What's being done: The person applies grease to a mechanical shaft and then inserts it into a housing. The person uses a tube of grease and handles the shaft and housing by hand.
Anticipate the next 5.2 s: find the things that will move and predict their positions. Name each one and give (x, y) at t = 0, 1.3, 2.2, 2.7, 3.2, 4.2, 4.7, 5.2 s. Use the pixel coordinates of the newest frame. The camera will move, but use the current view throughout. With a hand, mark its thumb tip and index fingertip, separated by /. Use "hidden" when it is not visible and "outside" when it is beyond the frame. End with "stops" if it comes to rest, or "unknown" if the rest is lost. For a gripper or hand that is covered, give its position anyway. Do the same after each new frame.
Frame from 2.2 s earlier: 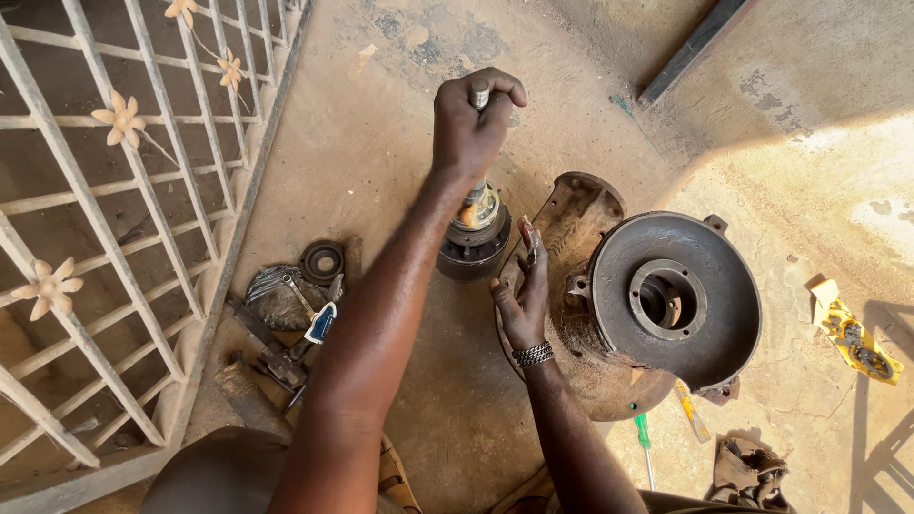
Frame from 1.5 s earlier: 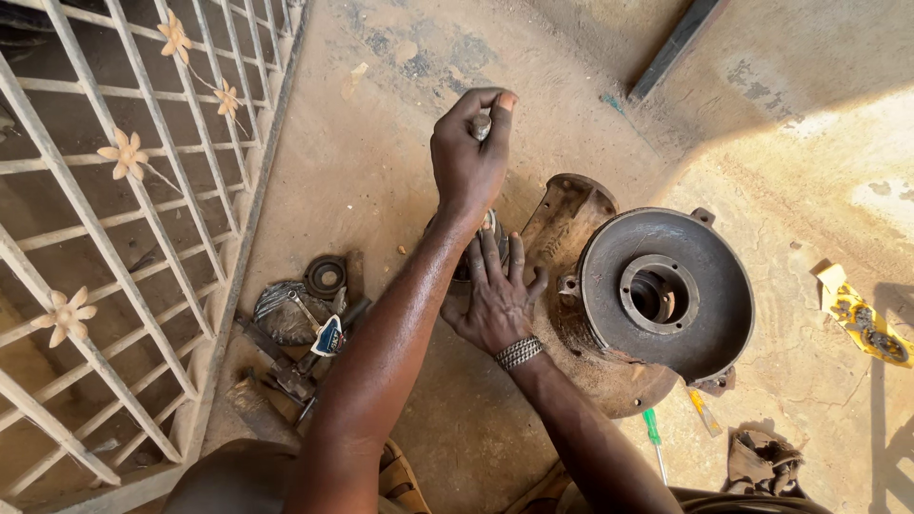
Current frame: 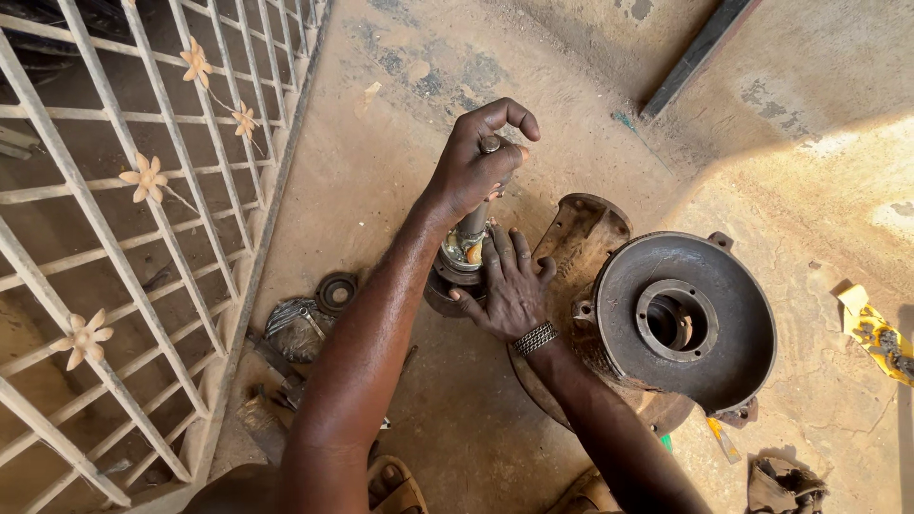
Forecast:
metal rotor shaft with bearing: (467, 246) (471, 247) (473, 260) (465, 260) (473, 265) (478, 251) stops
left hand: (517, 158)/(529, 141) (514, 132)/(520, 120) (523, 130)/(539, 114) (516, 136)/(520, 129) (526, 192)/(552, 169) (516, 140)/(541, 125) (501, 138)/(514, 131) (499, 128)/(503, 113)
right hand: (452, 292)/(489, 239) (468, 287)/(498, 228) (467, 297)/(499, 238) (454, 310)/(489, 244) (489, 271)/(494, 219) (479, 305)/(503, 247) (471, 281)/(500, 216) (467, 309)/(512, 244)

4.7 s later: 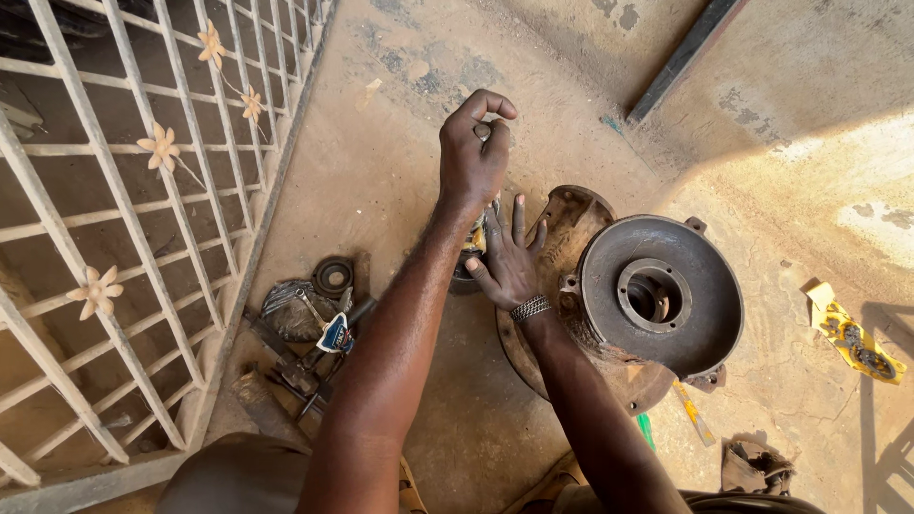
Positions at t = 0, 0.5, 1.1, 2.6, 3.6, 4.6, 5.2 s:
metal rotor shaft with bearing: (473, 231) (475, 232) (473, 220) (484, 218) (480, 207) (478, 214) (471, 216)
left hand: (497, 125)/(509, 117) (495, 115)/(499, 101) (517, 133)/(526, 121) (525, 97)/(535, 89) (544, 121)/(558, 98) (516, 112)/(531, 111) (516, 111)/(514, 106)
right hand: (465, 263)/(493, 204) (461, 287)/(504, 229) (464, 285)/(489, 235) (454, 259)/(499, 208) (460, 259)/(501, 205) (454, 251)/(497, 201) (483, 251)/(515, 205)

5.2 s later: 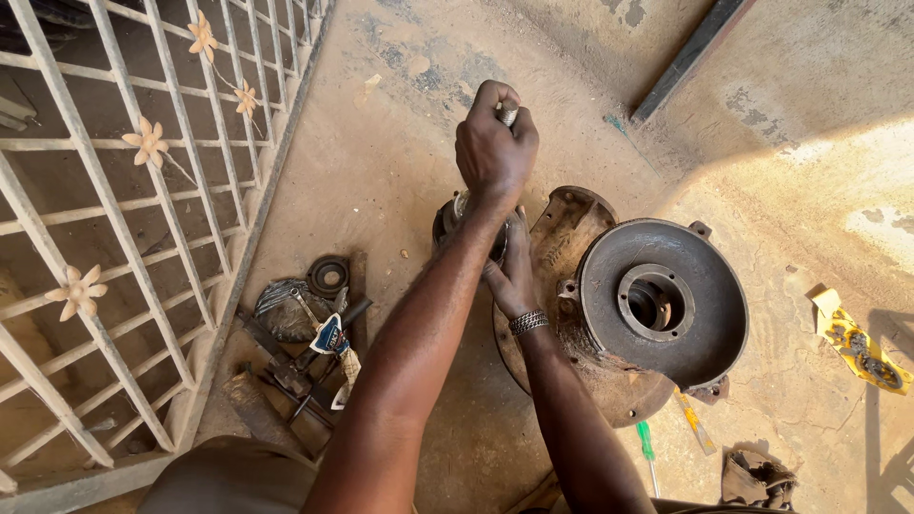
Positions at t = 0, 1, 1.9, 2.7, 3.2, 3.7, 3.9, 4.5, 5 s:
metal rotor shaft with bearing: (468, 217) (473, 202) (464, 214) (471, 221) (476, 218) (458, 226) (451, 220) (449, 245) (443, 254)
left hand: (517, 109)/(515, 104) (505, 62)/(506, 68) (505, 99)/(512, 92) (522, 126)/(526, 112) (526, 117)/(533, 112) (486, 139)/(500, 124) (471, 147)/(492, 123) (480, 134)/(480, 125) (474, 147)/(482, 134)
right hand: (481, 252)/(515, 205) (482, 245)/(502, 196) (454, 254)/(494, 191) (468, 262)/(500, 206) (480, 257)/(489, 184) (442, 285)/(477, 216) (434, 301)/(461, 239) (481, 287)/(502, 231) (483, 293)/(506, 235)

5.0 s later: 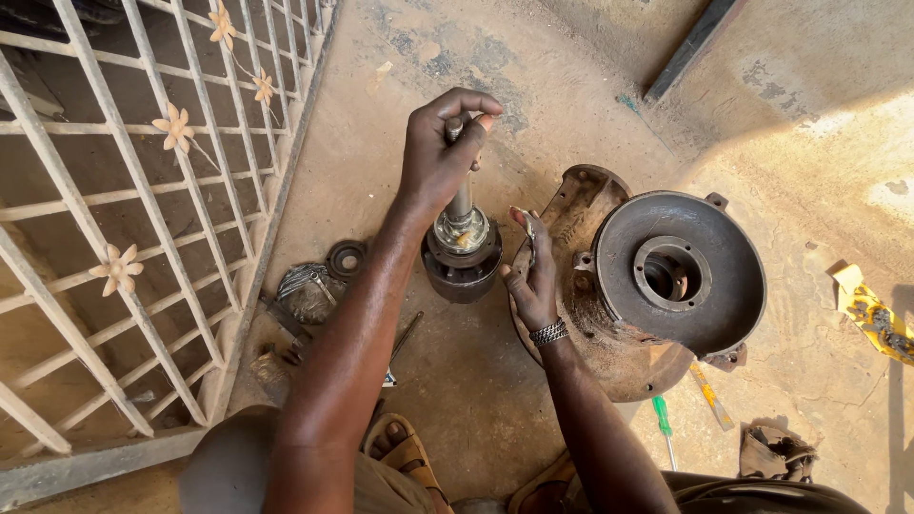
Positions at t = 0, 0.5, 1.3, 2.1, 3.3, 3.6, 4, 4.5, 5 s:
metal rotor shaft with bearing: (460, 230) (450, 238) (460, 242) (466, 245) (475, 240) (481, 227) (477, 234) (474, 231) (468, 243)
left hand: (489, 122)/(496, 110) (480, 145)/(492, 143) (488, 153)/(500, 152) (499, 162)/(512, 160) (490, 119)/(494, 105) (532, 145)/(543, 120) (499, 109)/(502, 97) (524, 140)/(536, 122) (499, 115)/(494, 125)
right hand: (499, 270)/(520, 213) (442, 259)/(474, 192) (490, 306)/(493, 245) (509, 234)/(478, 199) (482, 252)/(488, 198) (480, 240)/(490, 188) (469, 243)/(486, 189) (467, 249)/(485, 194) (464, 257)/(483, 199)

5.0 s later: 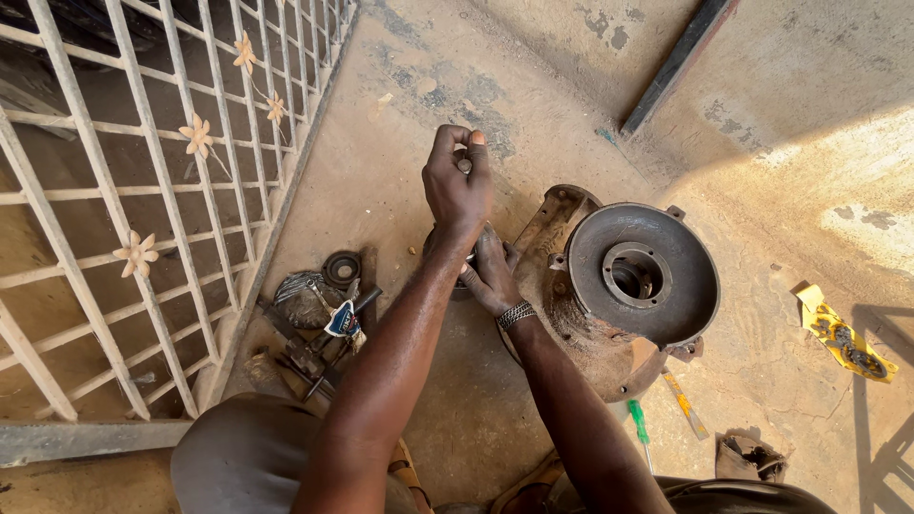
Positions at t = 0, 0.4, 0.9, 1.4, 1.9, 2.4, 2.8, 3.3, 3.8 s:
metal rotor shaft with bearing: (456, 247) (460, 230) (465, 222) (469, 225) (472, 229) (470, 229) (472, 228) (472, 226) (455, 221)
left hand: (484, 135)/(480, 143) (504, 130)/(508, 130) (517, 140)/(526, 135) (504, 143)/(516, 143) (506, 144)/(523, 134) (505, 143)/(516, 139) (505, 142)/(517, 141) (507, 145)/(518, 142) (484, 141)/(494, 133)
right hand: (452, 263)/(471, 213) (455, 249)/(474, 201) (454, 249)/(483, 202) (480, 284)/(501, 241) (476, 275)/(495, 238) (469, 280)/(492, 242) (548, 246)/(508, 254) (551, 250)/(533, 207) (480, 241)/(487, 195)

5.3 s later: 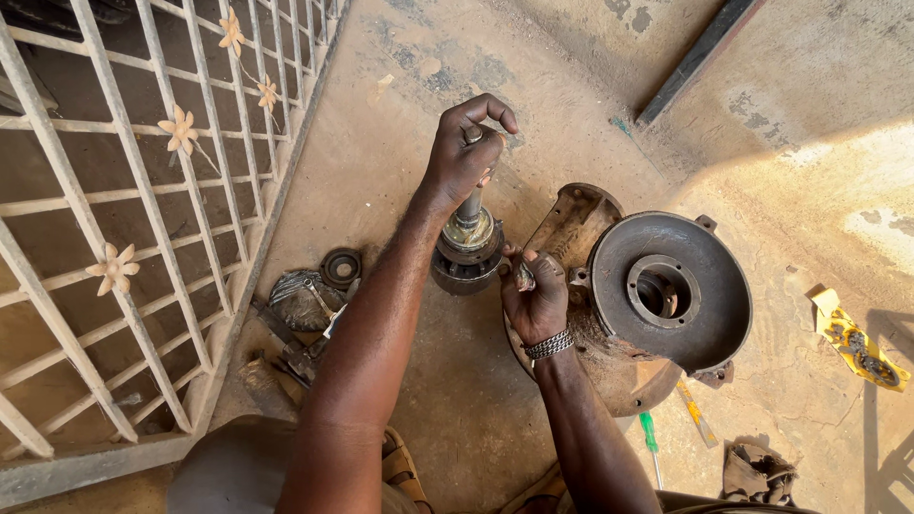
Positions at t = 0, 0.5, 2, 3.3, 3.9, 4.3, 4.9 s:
left hand: (498, 140)/(508, 133) (509, 139)/(518, 131) (492, 141)/(502, 132) (494, 142)/(503, 132) (479, 141)/(488, 130) (477, 148)/(487, 136) (483, 154)/(494, 141)
right hand: (535, 254)/(532, 259) (542, 251)/(536, 257) (545, 269)/(533, 262) (535, 264)/(549, 268) (556, 229)/(523, 252) (536, 225)/(492, 207) (507, 243)/(484, 202)

